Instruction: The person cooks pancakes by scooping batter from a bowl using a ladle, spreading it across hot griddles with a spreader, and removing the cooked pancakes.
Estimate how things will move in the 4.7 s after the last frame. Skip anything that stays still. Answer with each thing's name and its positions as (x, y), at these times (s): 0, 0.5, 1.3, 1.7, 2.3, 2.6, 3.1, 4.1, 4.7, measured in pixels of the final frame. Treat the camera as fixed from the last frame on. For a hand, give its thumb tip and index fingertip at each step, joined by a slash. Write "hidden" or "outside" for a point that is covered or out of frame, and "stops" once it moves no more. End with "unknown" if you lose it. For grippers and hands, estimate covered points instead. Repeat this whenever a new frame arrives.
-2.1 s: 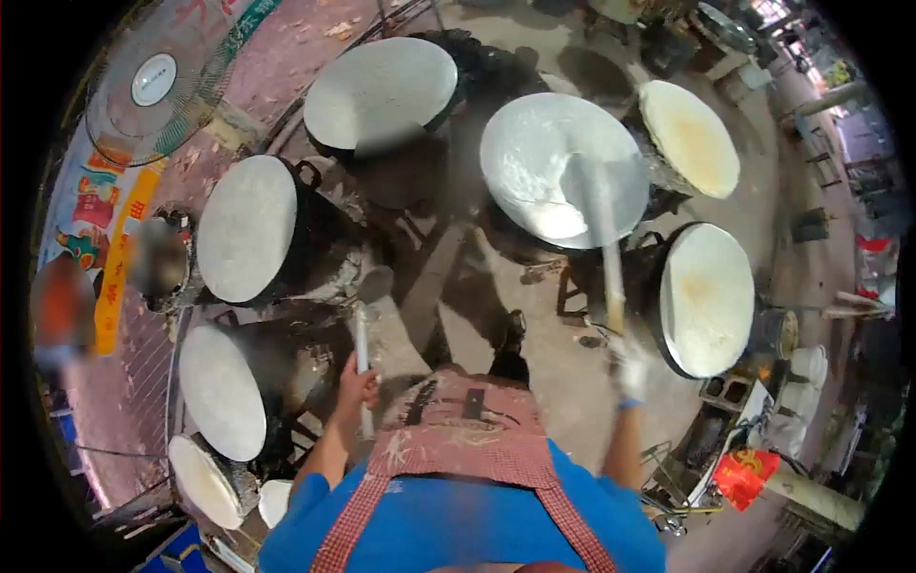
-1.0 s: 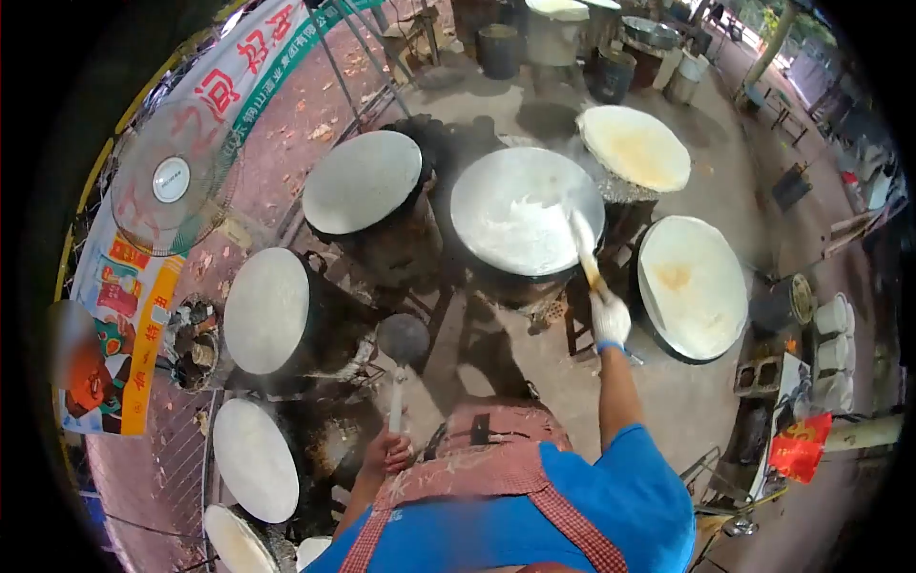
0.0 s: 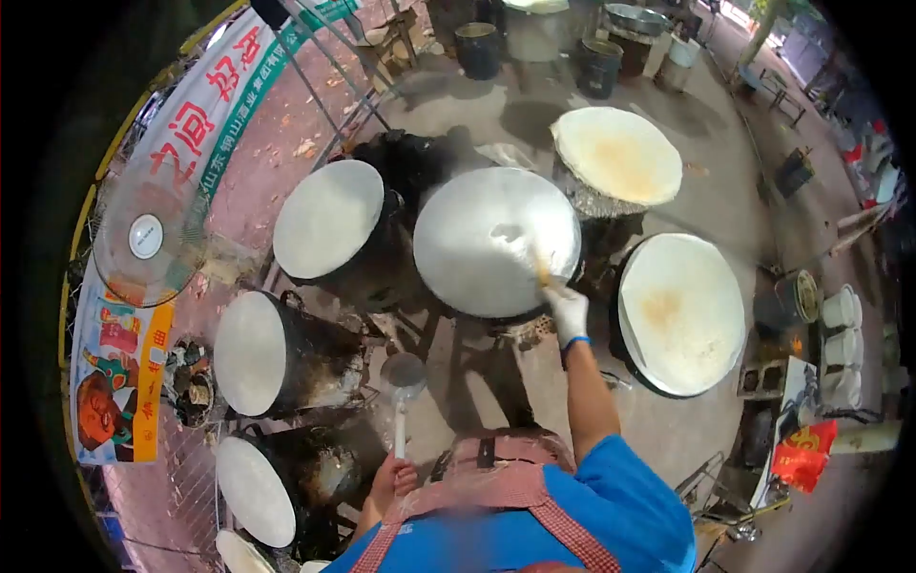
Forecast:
metal ladle with white handle: (401, 408) (369, 408) (459, 282) (433, 345) (442, 399) (407, 389) (423, 374) (428, 389) (450, 451)
long wooden batter spreader: (532, 255) (557, 253) (517, 297) (490, 311) (586, 297) (706, 224) (703, 213) (698, 197) (518, 240)
large thin pancake with browned spot: (683, 312) (683, 312) (683, 312) (683, 312) (679, 317) (728, 295) (707, 145) (618, 138) (618, 138)
left hand: (404, 455)/(404, 451) (371, 439)/(373, 444) (470, 304)/(463, 310) (424, 368)/(434, 369) (423, 426)/(443, 420) (393, 415)/(411, 410) (415, 402)/(435, 391) (416, 420)/(437, 408) (463, 480)/(474, 475)
right hand: (550, 287)/(552, 282) (572, 303)/(574, 297) (548, 355)/(554, 344) (525, 395)/(539, 375) (634, 364)/(648, 348) (756, 300)/(760, 291) (731, 97)/(734, 102) (678, 237)/(672, 253) (589, 294)/(589, 280)

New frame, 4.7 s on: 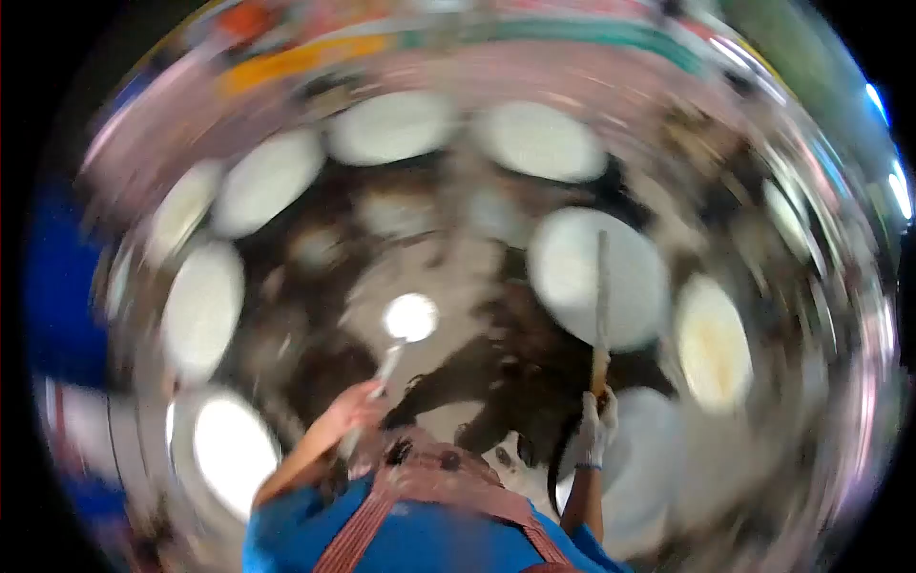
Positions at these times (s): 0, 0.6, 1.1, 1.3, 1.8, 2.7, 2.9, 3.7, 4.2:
metal ladle with white handle: (394, 355) (254, 501) (236, 520) (162, 535) hidden (544, 467) (645, 467) (676, 413) (569, 400)
long wooden batter spreader: (601, 315) (251, 456) (263, 495) (207, 487) (125, 459) (575, 512) (645, 541) (664, 464) (657, 503)
left hand: (373, 380)/(383, 388) (268, 517)/(269, 513) (234, 515)/(236, 528) (172, 541)/(176, 547) (131, 553)/(123, 536) (510, 473)/(520, 480) (618, 482)/(626, 466) (633, 424)/(661, 405) (516, 410)/(547, 393)
right hand: (591, 399)/(601, 393) (269, 446)/(271, 438) (294, 504)/(299, 493) (247, 503)/(239, 486) (184, 491)/(183, 482) outside outside (622, 501)/(620, 500) (609, 517)/(606, 515)

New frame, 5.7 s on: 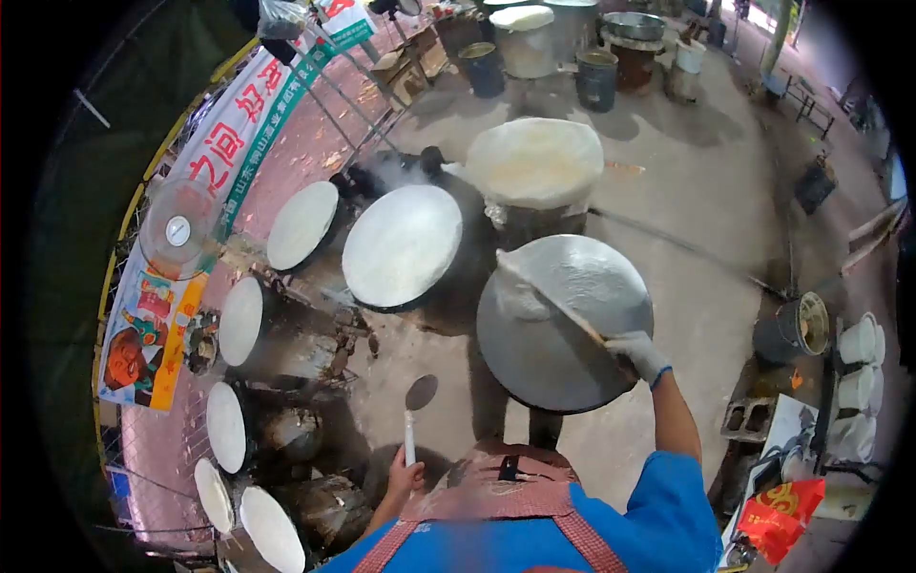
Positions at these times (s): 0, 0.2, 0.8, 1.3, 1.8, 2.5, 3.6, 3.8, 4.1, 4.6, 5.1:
metal ladle with white handle: (411, 418) (408, 427) (392, 448) (384, 460) (360, 459) (329, 471) (414, 456) (421, 452) (407, 456) (380, 446) (456, 370)
long wooden batter spreader: (558, 307) (554, 330) (536, 281) (517, 325) (547, 409) (536, 432) (607, 392) (632, 306) (583, 380) (634, 345) (622, 397)
left hand: (422, 466)/(408, 442) (422, 471)/(406, 448) (414, 487)/(398, 469) (403, 499)/(388, 482) (365, 491)/(359, 473) (334, 498)/(333, 507) (402, 495)/(410, 487) (407, 497)/(418, 486) (395, 491)/(401, 480) (375, 472)/(385, 461) (460, 394)/(450, 400)
right hand: (613, 348)/(609, 349) (621, 357)/(623, 363) (605, 314)/(602, 309) (597, 331)/(598, 331) (552, 494)/(560, 491) (528, 478)/(539, 471) (603, 449)/(610, 451) (641, 371)/(640, 377) (598, 415)/(598, 415) (620, 402)/(624, 405) (610, 447)/(623, 447)

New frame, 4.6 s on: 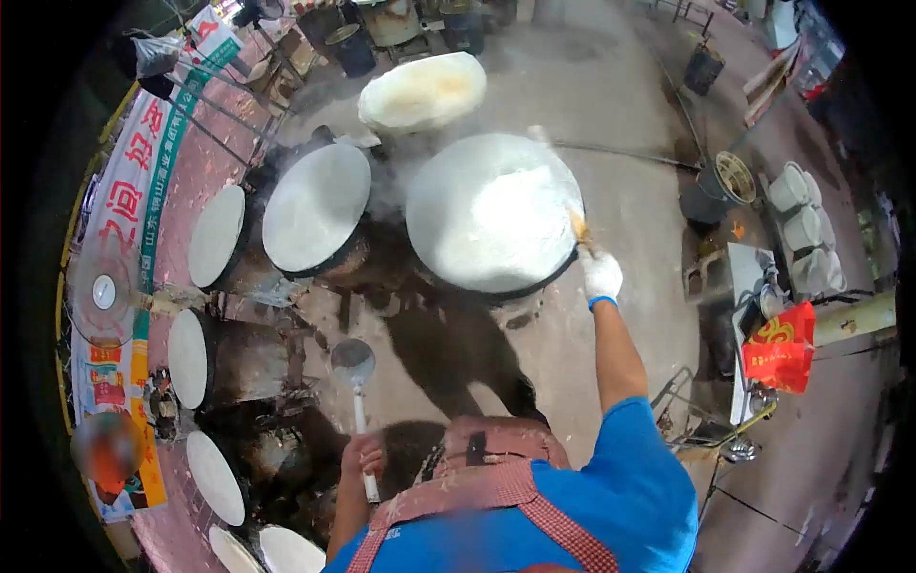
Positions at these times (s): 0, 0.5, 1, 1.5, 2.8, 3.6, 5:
metal ladle with white handle: (358, 401) (402, 269) (391, 320) (272, 384) (210, 349) (209, 337) (234, 293)
long wooden batter spreader: (565, 198) (576, 250) (458, 272) (302, 294) (224, 272) (192, 291) (474, 22)
large thin pale pancake: (216, 236) (216, 236) (216, 236) (216, 236) (216, 236) (215, 239) (424, 87)
left hand: (363, 433)/(369, 415) (415, 293)/(407, 303) (390, 348)/(397, 346) (282, 401)/(287, 407) (214, 361)/(219, 354) (209, 347)/(212, 349) (226, 314)/(235, 303)
right hand: (576, 254)/(581, 259) (587, 301)/(600, 301) (517, 356)/(523, 335) (362, 358)/(368, 362) (243, 263)/(254, 257) (202, 261)/(203, 259) (442, 70)/(447, 78)

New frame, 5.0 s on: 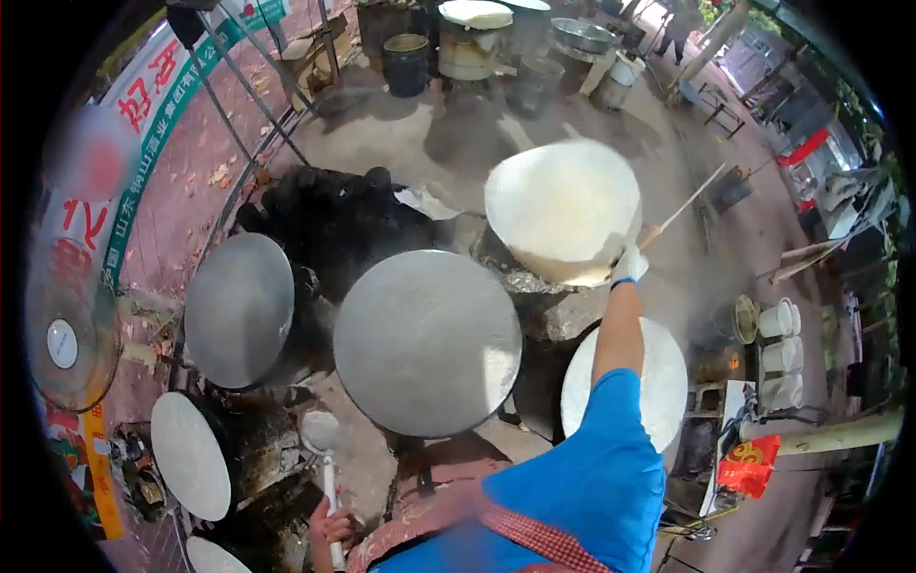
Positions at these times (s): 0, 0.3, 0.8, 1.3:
metal ladle with white handle: (328, 470) (328, 476) (314, 537) (314, 569)
long wooden batter spreader: (684, 206) (670, 229) (328, 306) hidden
left hand: (324, 500)/(336, 487) (328, 511)/(339, 496) (329, 561)/(330, 548) outside
right hand: (626, 237)/(623, 245) (626, 263)/(624, 272) (410, 340)/(415, 333) (321, 405)/(320, 399)

